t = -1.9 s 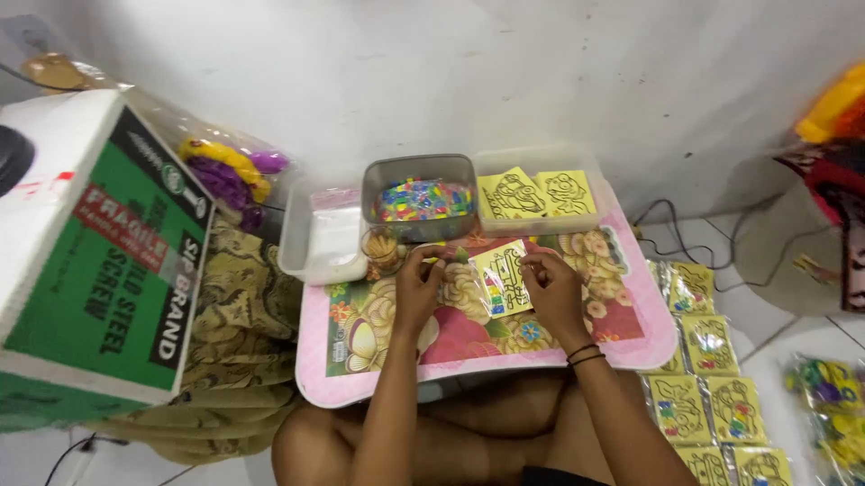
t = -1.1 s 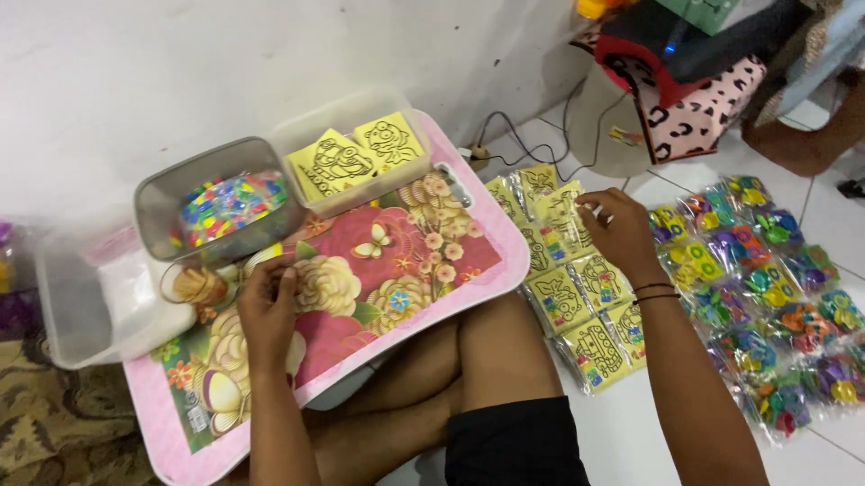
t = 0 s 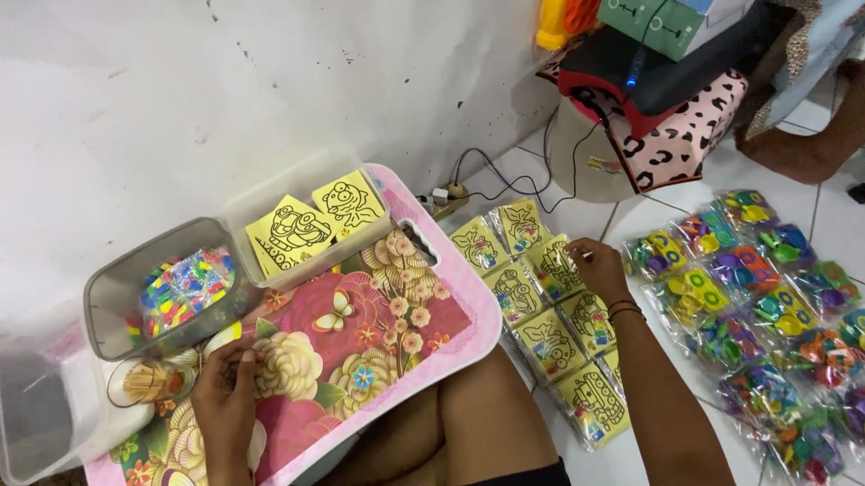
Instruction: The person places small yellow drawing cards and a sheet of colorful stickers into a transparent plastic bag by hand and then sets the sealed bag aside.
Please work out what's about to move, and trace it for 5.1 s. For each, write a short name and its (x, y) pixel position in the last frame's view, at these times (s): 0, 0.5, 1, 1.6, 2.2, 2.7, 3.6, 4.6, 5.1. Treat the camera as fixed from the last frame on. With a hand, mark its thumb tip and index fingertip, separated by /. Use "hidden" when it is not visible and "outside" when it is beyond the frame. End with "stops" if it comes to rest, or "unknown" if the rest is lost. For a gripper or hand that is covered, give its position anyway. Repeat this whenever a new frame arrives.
sealed packet with yellow ship card and stickers: (557, 267) (550, 265) (546, 265) (528, 317) stops
clear plastic bag: hidden hidden hidden hidden hidden hidden (45, 408) (266, 373) (269, 381)
left hand: (249, 356)/(249, 341) (248, 356)/(247, 342) (252, 355)/(252, 341) (235, 377)/(239, 363) (218, 396)/(220, 377) (30, 396)/(36, 378) (9, 416)/(28, 379) (254, 403)/(221, 353) (250, 359)/(257, 357)
right hand: (574, 255)/(566, 251) (552, 267)/(553, 243) (560, 253)/(544, 213) (293, 362)/(273, 353) (282, 354)/(276, 349) (278, 346)/(276, 343) (278, 341)/(279, 340) (287, 306)/(285, 311) (256, 349)/(258, 346)

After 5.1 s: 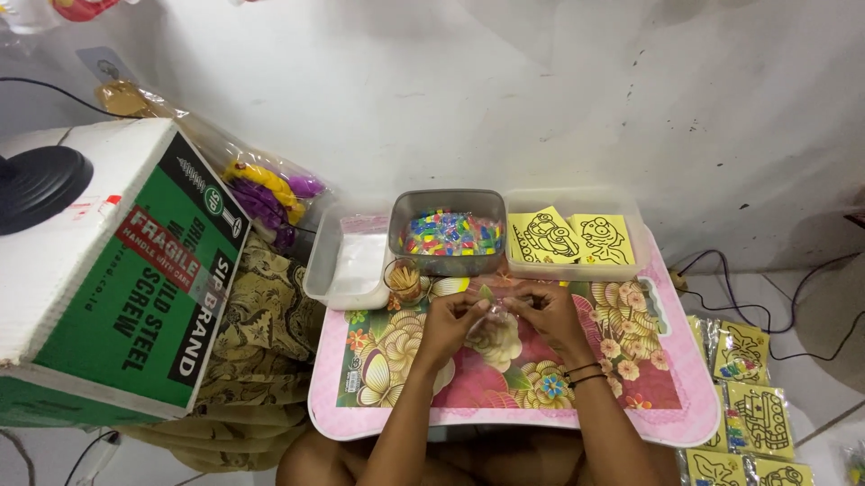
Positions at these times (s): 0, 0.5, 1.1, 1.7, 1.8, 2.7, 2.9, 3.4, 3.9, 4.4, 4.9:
clear plastic bag: (495, 328) (495, 330) (498, 325) (532, 342) (527, 351) (497, 356) (496, 356) (492, 359) stops
yellow card with car drawing: (545, 235) (545, 235) (545, 235) (545, 235) (545, 235) (545, 235) (542, 230) (593, 234) (570, 214) (603, 273) (567, 285)
left hand: (488, 304)/(489, 306) (491, 310)/(488, 310) (491, 310)/(485, 310) (492, 315)/(507, 313) (505, 332)/(510, 332) (496, 325)/(493, 323) stops
right hand: (505, 300)/(506, 298) (514, 292)/(515, 294) (525, 293)/(524, 282) (525, 311)/(533, 319) (523, 314)/(533, 316) (576, 231)/(572, 226) (546, 249)/(572, 229) (542, 247)/(566, 237) (587, 224)/(600, 196) (623, 307)/(613, 260) (591, 295)/(587, 281)

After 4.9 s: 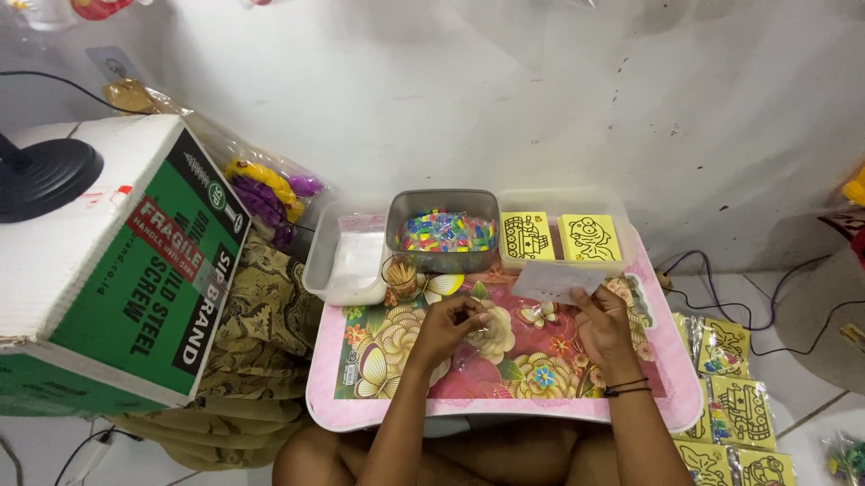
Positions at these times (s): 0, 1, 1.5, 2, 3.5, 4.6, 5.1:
clear plastic bag: (482, 350) (486, 360) (485, 350) (491, 333) (515, 312) stops
yellow card with car drawing: (557, 282) (534, 327) (526, 320) (529, 310) (499, 315) (495, 312) (494, 310)
left hand: (490, 320)/(485, 316) (465, 305)/(493, 321) (488, 329)/(485, 328) (488, 327)/(487, 305) (480, 316)/(478, 293) (473, 310)/(477, 288) (472, 308)/(476, 286)
right hand: (579, 291)/(575, 278) (557, 323)/(553, 312) (582, 346)/(544, 319) (546, 307)/(559, 281) (541, 313)/(537, 294) (579, 292)/(567, 300) (564, 240)/(561, 230)

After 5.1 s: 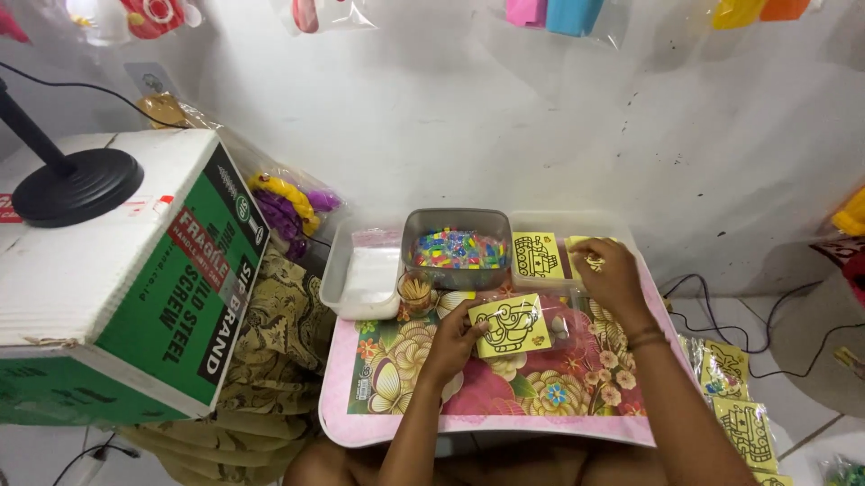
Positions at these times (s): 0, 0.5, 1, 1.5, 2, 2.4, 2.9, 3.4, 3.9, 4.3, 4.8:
right hand: (574, 261)/(571, 251) (545, 266)/(558, 241) (547, 263)/(558, 219) (549, 257)/(558, 215) (554, 242)/(565, 222) (551, 250)/(564, 213) (542, 258)/(540, 227) (546, 257)/(550, 232) (549, 255)/(556, 234) (549, 257)/(555, 236) (540, 258)/(553, 228)

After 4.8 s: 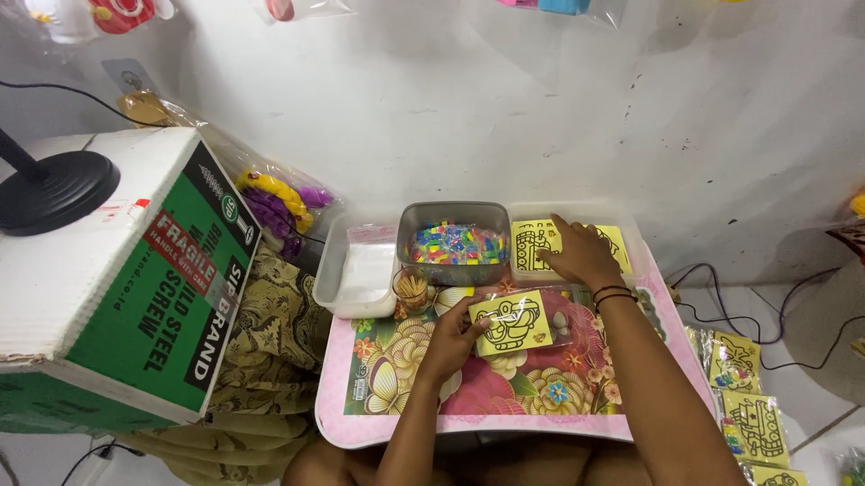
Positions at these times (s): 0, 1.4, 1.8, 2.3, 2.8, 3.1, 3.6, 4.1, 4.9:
clear plastic bag: (523, 320) (522, 322) (522, 321) (515, 313) (504, 310) (505, 307) (503, 306) (502, 306) (499, 329)
yellow card with car drawing: (510, 321) (510, 323) (510, 322) (504, 315) (495, 311) (496, 309) (492, 309) (489, 308) (486, 332)
small colorful sticker sheet: hidden hidden hidden hidden hidden hidden (449, 221) (553, 219) (541, 319)
left hand: (486, 321)/(490, 301) (486, 321)/(489, 301) (486, 321)/(489, 302) (480, 314)/(484, 295) (473, 309)/(472, 294) (473, 307)/(473, 294) (469, 307)/(467, 293) (468, 307)/(464, 292) (471, 335)/(467, 303)
right hand: (541, 252)/(555, 219) (551, 257)/(553, 240) (552, 247)/(552, 241) (517, 227)/(502, 208) (470, 223)/(455, 226) (460, 226)/(458, 227) (464, 225)/(454, 229) (561, 228)/(556, 214) (559, 322)/(558, 307)

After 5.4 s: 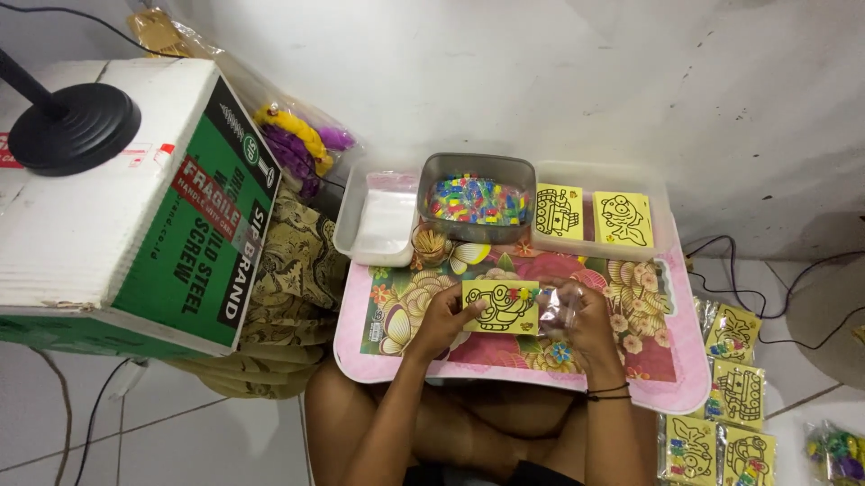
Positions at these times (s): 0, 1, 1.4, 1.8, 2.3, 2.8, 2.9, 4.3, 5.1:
clear plastic bag: (516, 306) (510, 308) (509, 311) (510, 310) (501, 290) (498, 289) (499, 294) stops
yellow card with car drawing: (500, 306) (497, 306) (498, 310) (499, 307) (487, 292) stops
small colorful sticker sheet: (545, 300) (497, 295) (490, 295) (485, 292) (472, 282) stops
left hand: (486, 304)/(484, 305) (484, 301)/(485, 300) (483, 301)/(485, 298) (481, 299)/(486, 302) (460, 285)/(469, 294) (467, 284)/(476, 283) (469, 284)/(477, 292) stops
right hand: (544, 301)/(550, 298) (508, 310)/(515, 306) (514, 298)/(515, 303) (503, 296)/(510, 295) (578, 239)/(581, 238) (506, 195)/(491, 192) (505, 204)/(493, 197) (450, 249)/(442, 238) (450, 240)/(450, 239)

